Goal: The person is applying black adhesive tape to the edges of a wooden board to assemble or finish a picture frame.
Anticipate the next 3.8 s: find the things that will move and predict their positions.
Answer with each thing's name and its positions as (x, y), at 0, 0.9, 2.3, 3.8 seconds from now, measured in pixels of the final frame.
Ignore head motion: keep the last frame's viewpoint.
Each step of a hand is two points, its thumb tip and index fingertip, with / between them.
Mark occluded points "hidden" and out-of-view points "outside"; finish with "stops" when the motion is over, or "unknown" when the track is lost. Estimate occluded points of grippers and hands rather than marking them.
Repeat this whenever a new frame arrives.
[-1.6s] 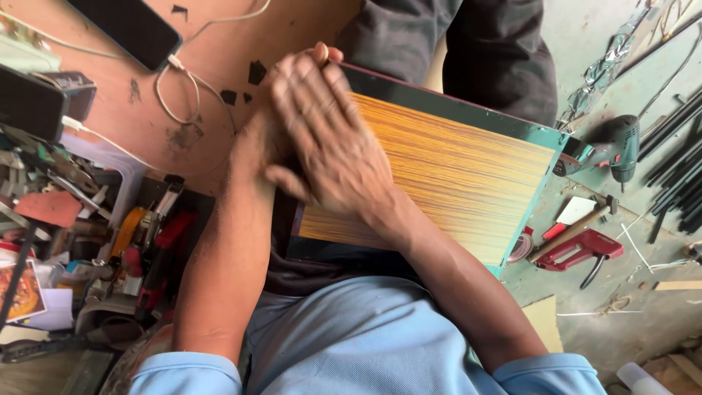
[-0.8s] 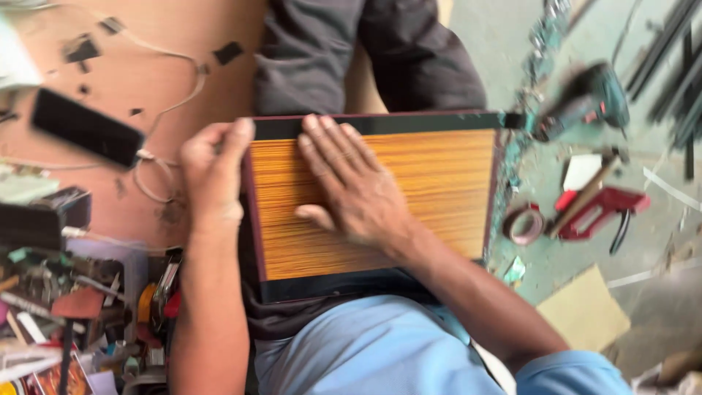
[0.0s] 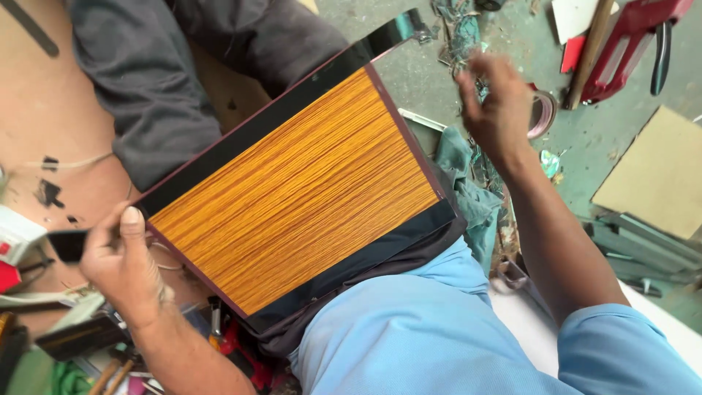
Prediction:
wood-grain picture frame board: (298, 189) (356, 179) (356, 179) (319, 191)
black tape roll: (401, 29) (455, 29) (464, 4) outside
white-handled craft knife: (422, 121) (499, 62) (463, 49) hidden
left hand: (130, 212)/(125, 207) (440, 29)/(448, 19) (439, 32)/(450, 12) outside
right hand: (452, 85)/(466, 65) (510, 113)/(513, 85) (472, 129)/(466, 67) (389, 97)/(385, 56)

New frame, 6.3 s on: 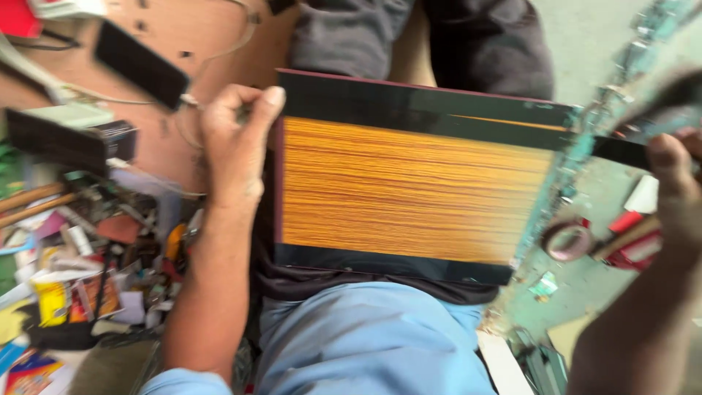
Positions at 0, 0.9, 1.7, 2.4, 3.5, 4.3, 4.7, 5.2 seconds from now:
wood-grain picture frame board: (411, 184) (399, 185) (395, 177) (393, 179) (399, 177) (394, 180) (406, 190) (410, 178)
left hand: (278, 94)/(274, 102) (283, 91)/(276, 98) (270, 90)/(265, 96) (269, 90)/(266, 98) (268, 88)/(270, 102) (276, 89)/(287, 68) (266, 68)/(298, 71) (302, 79)/(293, 74)

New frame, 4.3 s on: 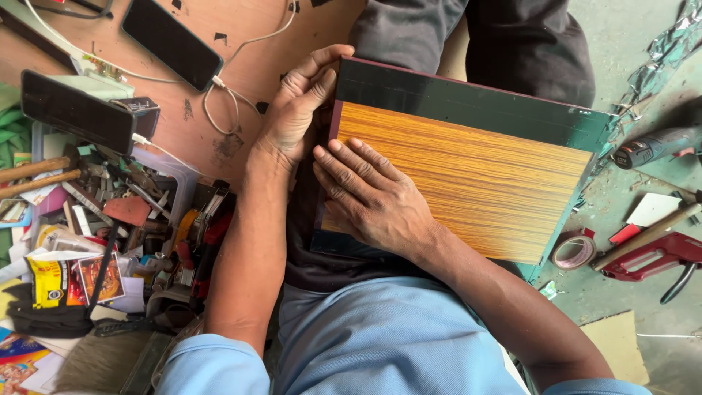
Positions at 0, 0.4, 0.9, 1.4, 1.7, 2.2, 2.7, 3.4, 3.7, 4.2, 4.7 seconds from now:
wood-grain picture frame board: (455, 170) (457, 183) (473, 167) (474, 166) (479, 174) (471, 174) (483, 171) (557, 202) (578, 224) stops
black tape roll: hidden hidden hidden hidden hidden hidden hidden (590, 165) (590, 165) (590, 165) (639, 203)
white-handled craft knife: hidden hidden hidden hidden hidden hidden hidden (532, 217) (532, 217) (577, 233) (574, 243)
left hand: (335, 72)/(347, 52) (327, 50)/(354, 57) (363, 64)/(353, 59) (357, 51)/(355, 57) (356, 56)/(353, 59) (428, 163)/(425, 82) (439, 183)/(451, 127) (591, 246)/(653, 166) (535, 290)/(606, 236) outside (659, 216)/(661, 212)
right hand: (329, 205)/(314, 166) (336, 71)/(348, 3) (447, 7)/outside (618, 62)/(637, 44) (656, 81)/(692, 54) (624, 148)/(690, 132) (614, 162)/(682, 144) (578, 238)/(580, 232) (536, 223)/(540, 234) (584, 250)/(584, 249) (625, 299)/(659, 286)

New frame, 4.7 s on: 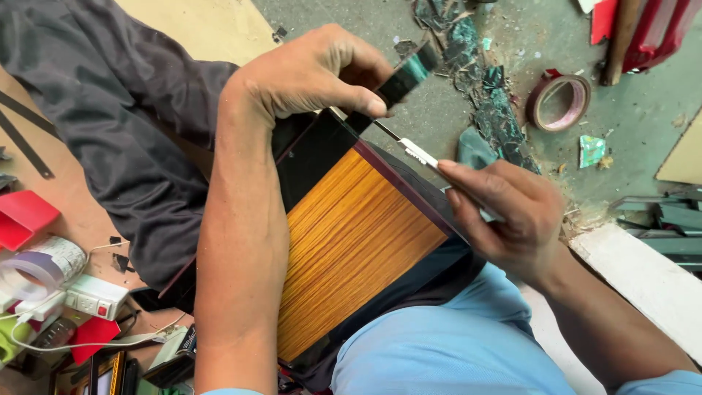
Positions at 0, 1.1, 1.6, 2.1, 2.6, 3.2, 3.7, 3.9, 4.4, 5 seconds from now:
wood-grain picture frame board: (327, 250) (327, 250) (305, 268) (287, 297) (271, 246) (329, 255) (299, 266) (285, 281) (319, 242) (248, 304)
black tape roll: (404, 77) (402, 76) (120, 75) (103, 161) (71, 239) (125, 278) (96, 294) (96, 289) (113, 282) (233, 265)
white-handled craft knife: (420, 154) (393, 166) (438, 106) stops
left hand: (381, 112)/(396, 89) (383, 105)/(397, 77) (163, 133)/(144, 112) (145, 217)/(128, 205) (122, 275)/(99, 272) (185, 318)/(150, 310) (133, 322)/(103, 318) (137, 325)/(103, 322) (151, 315)/(112, 323) (251, 322)/(233, 330)
right hand: (453, 191)/(446, 162) (411, 195)/(403, 172) (356, 177)/(347, 133) (398, 258)/(403, 244) (273, 97)/(320, 104) (252, 114)/(295, 114) (203, 160)/(219, 149) (142, 203)/(150, 186) (198, 108)/(194, 92) (252, 311)/(185, 318)

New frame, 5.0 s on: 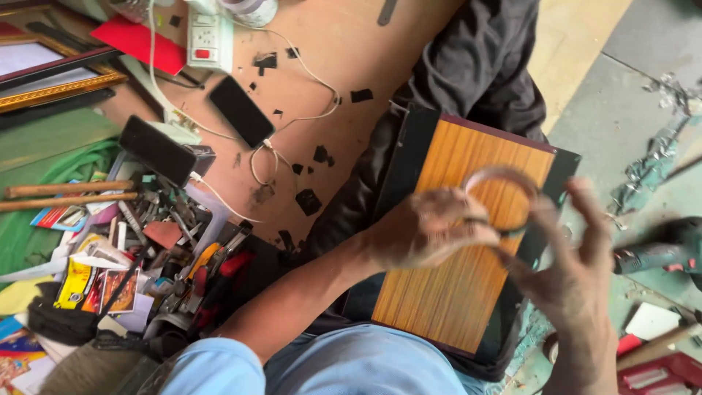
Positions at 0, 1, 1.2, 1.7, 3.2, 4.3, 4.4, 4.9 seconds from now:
wood-grain picture frame board: (463, 233) (463, 233) (463, 233) (469, 226) (469, 239) (460, 238) (460, 240) (468, 218)
black tape roll: (499, 201) (646, 244) (675, 202) (654, 191) (603, 186) hidden hidden (598, 186)
left hand: (476, 243)/(494, 239) (408, 132)/(396, 138) (408, 119)/(397, 126) (406, 103)/(396, 112) (412, 112)/(421, 105) (431, 115)/(426, 110) (431, 114)/(428, 110) (451, 98)/(444, 87)
right hand: (498, 243)/(534, 203) (595, 254)/(636, 231) (659, 204)/(668, 201) (636, 189)/(650, 196) (602, 169)/(595, 180) unknown

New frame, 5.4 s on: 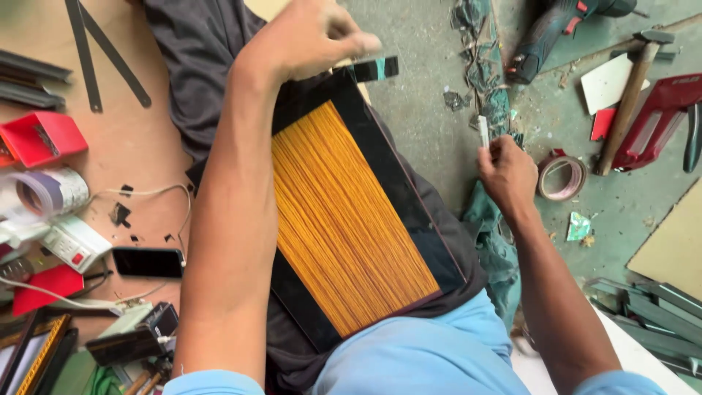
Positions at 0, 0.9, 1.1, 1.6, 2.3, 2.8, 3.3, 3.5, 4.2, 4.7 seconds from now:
wood-grain picture frame board: (335, 208) (335, 208) (335, 208) (335, 208) (325, 217) (303, 220) (303, 220) (303, 220) (321, 201) (315, 204)
black tape roll: (375, 69) (415, 34) (413, 27) outside (329, 85) (284, 169) (319, 217) (306, 217) (398, 47) (384, 45)
white-handled craft knife: (484, 134) (384, 87) (402, 111) (407, 96) hidden hidden hidden hidden hidden hidden
left hand: (370, 37)/(356, 27) (395, 53)/(403, 43) (395, 41)/(399, 32) outside/(367, 3) outside/(329, 3) (278, 201)/(272, 188) (280, 269)/(243, 217) (270, 250)/(262, 233) (171, 175)/(175, 186) (159, 176)/(162, 187)
right hand: (482, 150)/(492, 150) (405, 122)/(393, 100) (398, 140)/(396, 123) (415, 121)/(410, 78) (359, 106)/(354, 70) (348, 185)/(360, 130) (317, 268)/(325, 240) (307, 265)/(314, 239) (385, 27)/(421, 41) (366, 33)/(406, 39)

